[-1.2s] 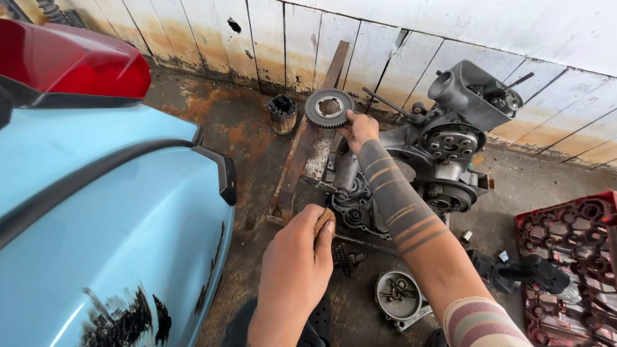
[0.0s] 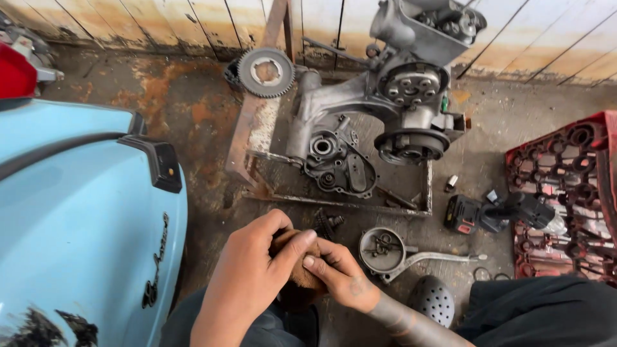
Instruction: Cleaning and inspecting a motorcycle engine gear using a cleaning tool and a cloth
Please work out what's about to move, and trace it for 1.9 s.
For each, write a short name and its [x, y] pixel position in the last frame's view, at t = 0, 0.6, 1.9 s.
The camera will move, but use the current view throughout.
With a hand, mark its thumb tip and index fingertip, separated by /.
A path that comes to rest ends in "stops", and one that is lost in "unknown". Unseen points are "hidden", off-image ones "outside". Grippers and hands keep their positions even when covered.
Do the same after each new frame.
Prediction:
brown cloth: [303, 265] [301, 245] [293, 235]
dark gear cluster on a shaft: [326, 225] [326, 225] [310, 209]
left hand: [307, 242]/[285, 250] [278, 267]/[286, 258] [294, 272]/[298, 261]
right hand: [307, 262]/[299, 264] [319, 213]/[320, 212] [315, 206]/[328, 201]

